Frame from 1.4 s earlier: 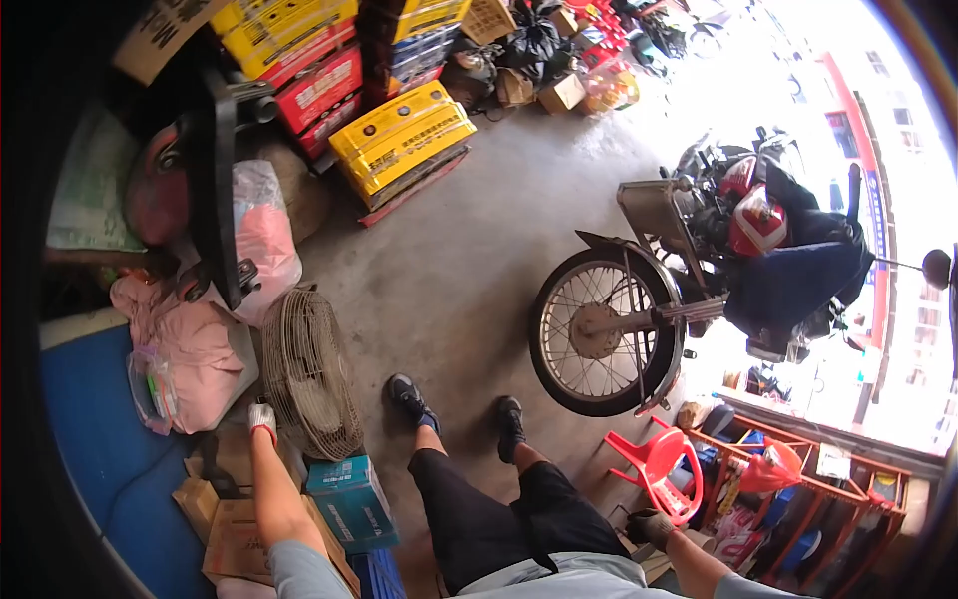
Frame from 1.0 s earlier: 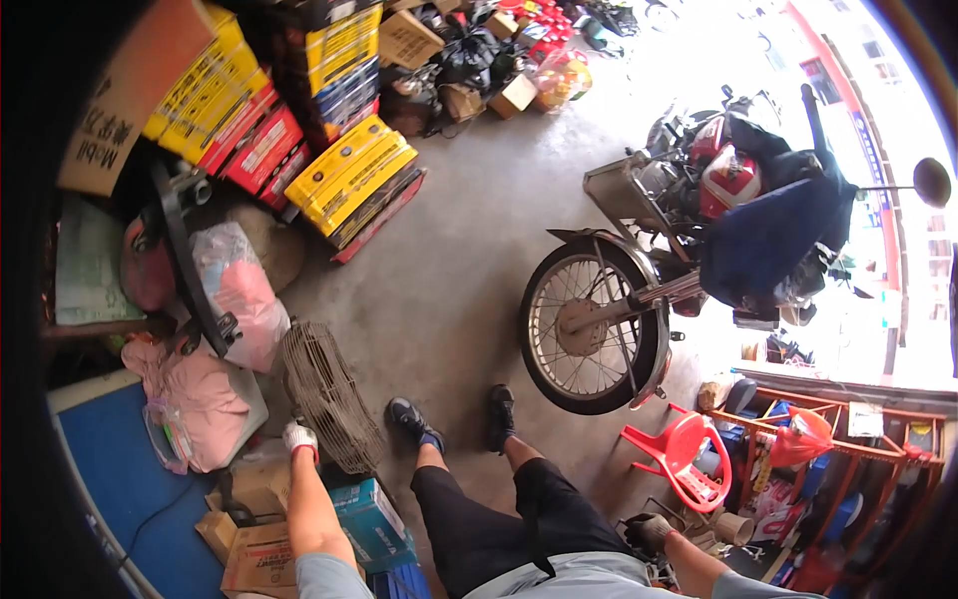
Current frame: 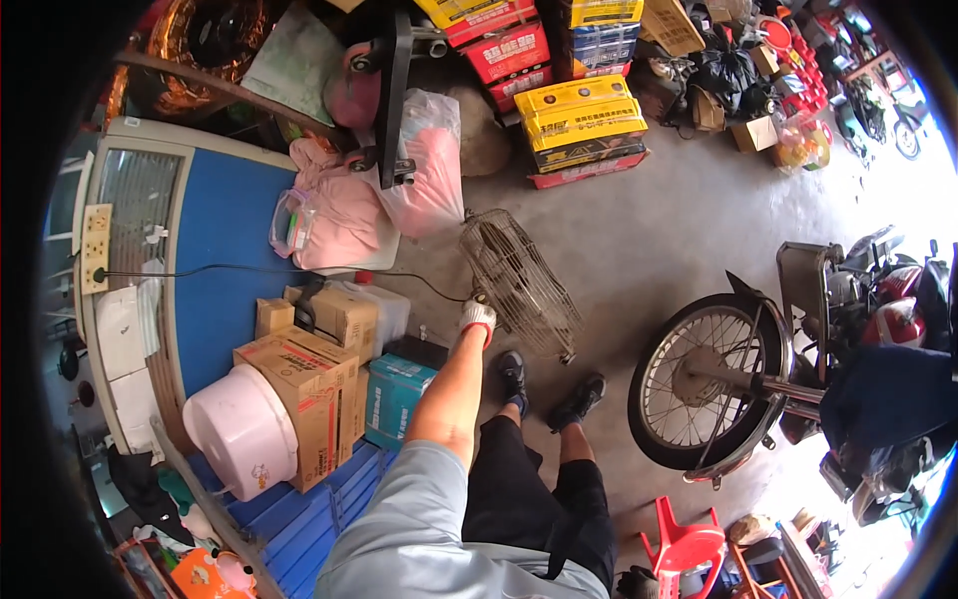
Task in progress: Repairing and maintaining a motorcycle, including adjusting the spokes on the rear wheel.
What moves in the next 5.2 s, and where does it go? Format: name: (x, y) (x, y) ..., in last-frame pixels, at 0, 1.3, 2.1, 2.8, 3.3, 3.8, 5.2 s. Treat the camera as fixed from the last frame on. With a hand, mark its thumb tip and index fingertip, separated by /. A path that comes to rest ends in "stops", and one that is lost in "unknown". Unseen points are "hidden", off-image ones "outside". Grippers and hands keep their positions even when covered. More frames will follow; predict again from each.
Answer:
metal cage floor fan: (518, 282) (487, 276) (494, 265) (494, 274) (513, 291) (514, 304) (562, 332)
left hand: (484, 306)/(479, 306) (463, 318)/(465, 306) (431, 227)/(438, 219) (440, 313)/(450, 304) (461, 328)/(469, 309) (446, 315)/(447, 312) (554, 455)/(545, 449)
right hand: (642, 566)/(640, 566) (468, 296)/(468, 263) (476, 295)/(475, 268) (458, 293)/(459, 270) (529, 338)/(550, 322) (568, 397)/(581, 385) (673, 535)/(667, 530)

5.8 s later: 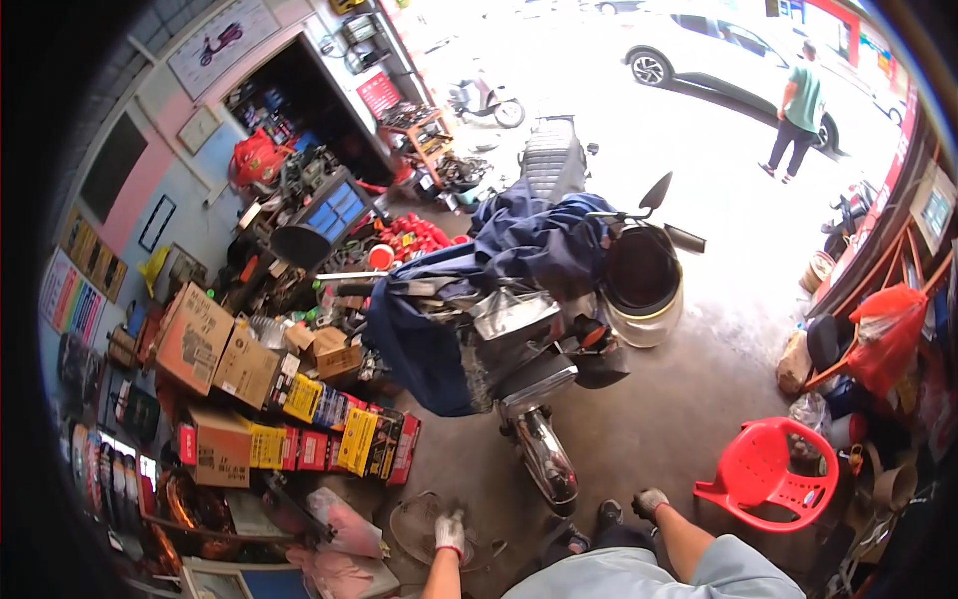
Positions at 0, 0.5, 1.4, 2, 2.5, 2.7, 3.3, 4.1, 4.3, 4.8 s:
red motorcycle: (524, 322) (541, 321) (530, 328) (526, 323) (503, 318) (496, 317) (505, 320) (486, 314) stops
left hand: (463, 509)/(459, 504) (480, 444)/(474, 435) (488, 420)/(502, 403) (479, 421)/(488, 402) (442, 400)/(455, 384) (439, 398)/(453, 383) (506, 448)/(513, 448) (537, 546)/(540, 548) (526, 547)/(528, 553) (552, 579)/(557, 588)
right hand: (635, 506)/(637, 509) (592, 376)/(586, 382) (560, 380)/(546, 391) (551, 374)/(537, 381) (519, 378)/(505, 383) (517, 374)/(502, 378) (509, 361)/(500, 365) (592, 437)/(593, 436) (681, 400)/(680, 405) (627, 230)/(623, 219)

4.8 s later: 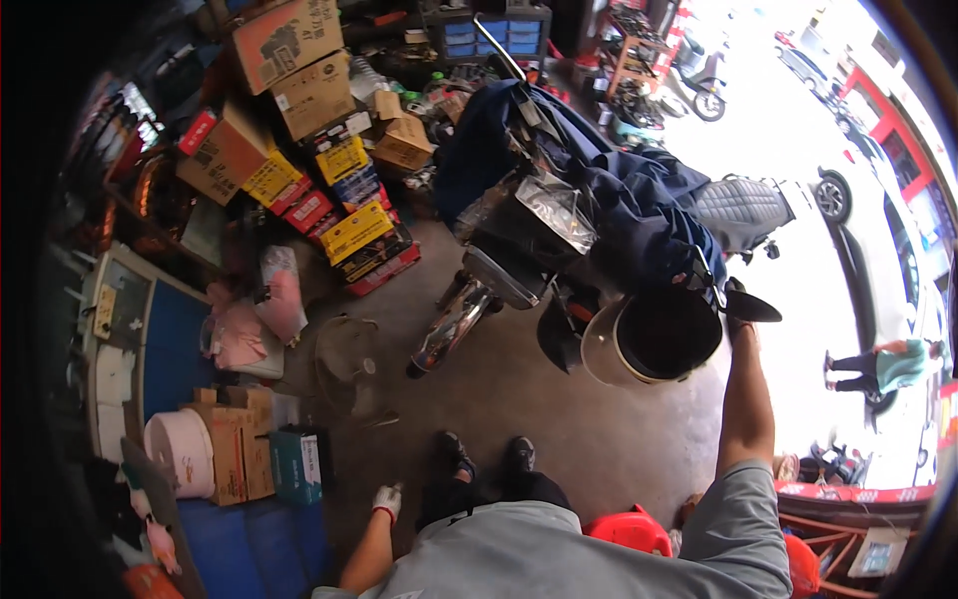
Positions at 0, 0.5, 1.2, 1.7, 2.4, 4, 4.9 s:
red motorcycle: (576, 225) (566, 225) (566, 226) (597, 229) (601, 204) (585, 225) (550, 200)
navy blue rain cover: (606, 187) (605, 199) (623, 200) (645, 222) (649, 228) (572, 268) (526, 248)
left hand: (399, 482)/(395, 491) (403, 520)/(410, 523) (409, 459)/(399, 458) (524, 193)/(517, 183) (549, 152)/(532, 145) (383, 472)/(393, 479) (440, 383)/(446, 385)
right hand: (725, 291)/(729, 279) (665, 253)/(672, 238) (666, 264)/(681, 243) (683, 293)/(697, 272) (639, 298)/(658, 288) (544, 274)/(585, 248) (587, 342)/(565, 331)

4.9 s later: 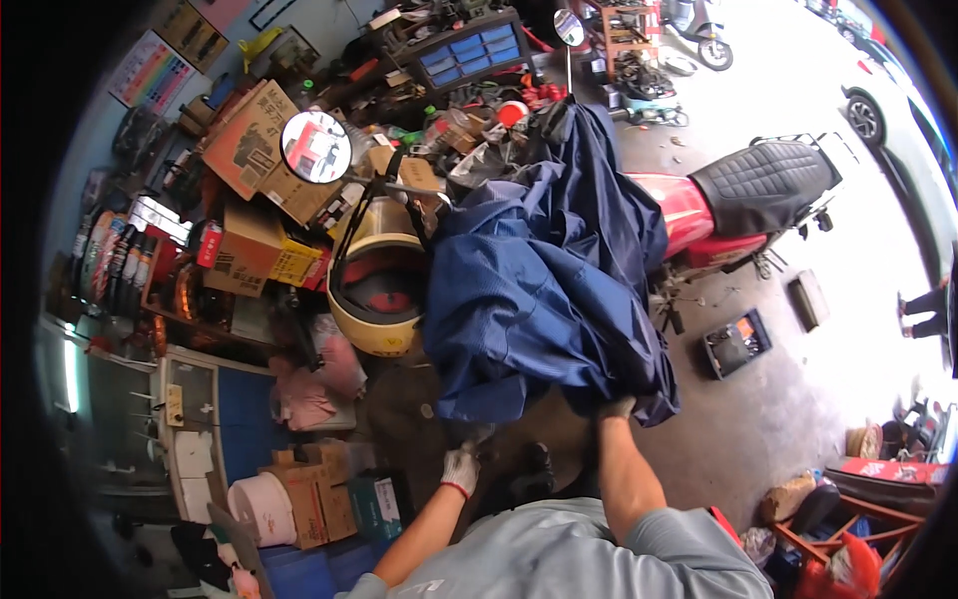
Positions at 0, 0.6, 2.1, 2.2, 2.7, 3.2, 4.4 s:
metal cage floor fan: (414, 429) (414, 429) (394, 413) (395, 417) (421, 412) (466, 432) (483, 443)
navy blue rain cover: (546, 285) (616, 228) (577, 337) stops
left hand: (474, 439)/(482, 439) (486, 410)/(480, 402) (396, 436)/(399, 444) (390, 435)/(392, 439) (411, 433)/(410, 436) (451, 441)/(450, 442) (482, 468)/(483, 466)
right hand: (622, 376)/(599, 365) (675, 94)/(663, 80) (608, 561)/(613, 556) (582, 586)/(591, 583) outside outside outside

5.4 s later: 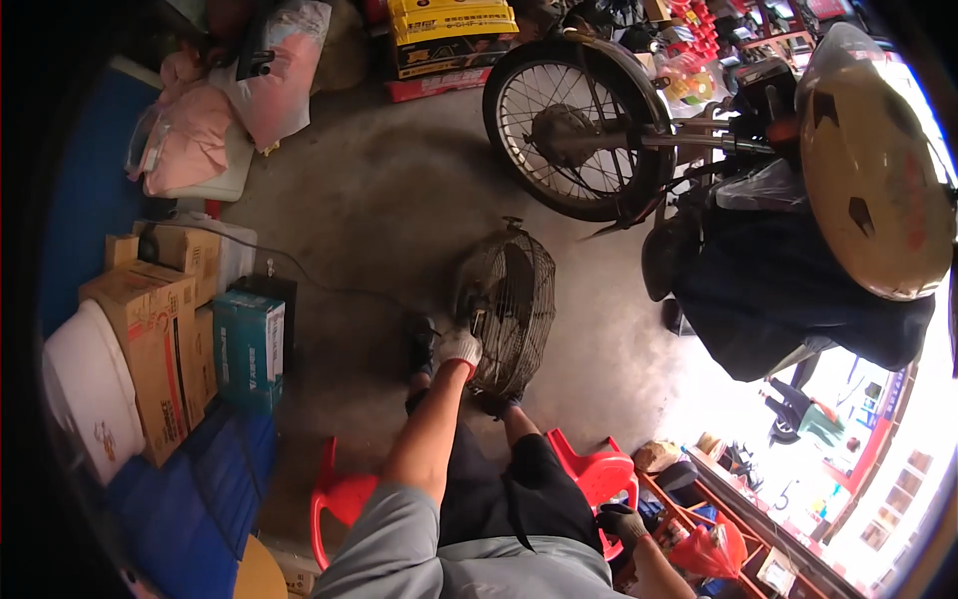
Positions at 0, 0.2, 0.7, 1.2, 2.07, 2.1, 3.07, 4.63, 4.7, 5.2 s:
metal cage floor fan: (506, 311) (506, 311) (506, 310) (503, 309) (488, 306) (490, 307) (525, 327) stops
left hand: (482, 337)/(470, 328) (473, 334)/(464, 323) (466, 332)/(461, 331) (472, 337)/(458, 333) (447, 320)/(442, 322) (448, 320)/(443, 322) (580, 397)/(574, 388) (738, 380)/(729, 371) (743, 379)/(733, 372) (834, 313)/(837, 305)
right hand: (610, 513)/(604, 508) (622, 505)/(617, 501) (613, 515)/(607, 511) (575, 534)/(571, 524) (551, 549)/(547, 543) (552, 548)/(547, 542) (591, 509)/(591, 501) (770, 420)/(771, 420) (778, 411)/(777, 409) (797, 389)/(791, 385)

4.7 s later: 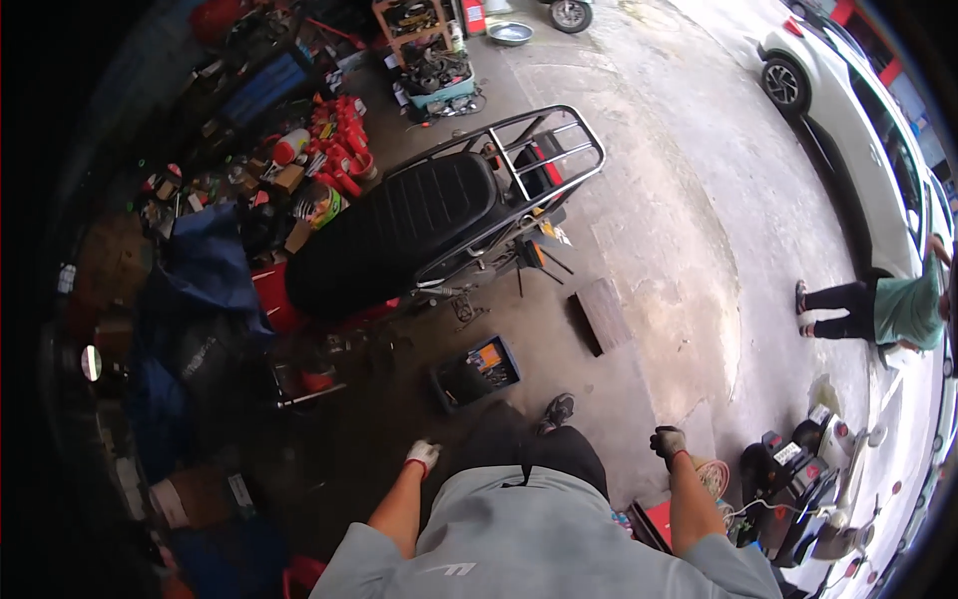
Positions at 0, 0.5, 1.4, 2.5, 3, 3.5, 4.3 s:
blue plastic tool bin: (474, 374) (474, 374) (474, 374) (474, 374) (474, 374) (458, 364) (439, 387)
left hand: (438, 447)/(430, 441) (460, 274)/(453, 259) (445, 252)/(414, 233) (477, 219)/(479, 203) (436, 340)/(433, 334) (471, 385)/(462, 381) (461, 414)/(457, 415)
right hand: (652, 432)/(649, 429) (632, 392)/(629, 387) (603, 306)/(614, 298) (537, 337)/(538, 337) (553, 348)/(556, 347) (565, 356)/(567, 354) (558, 365)/(561, 361)

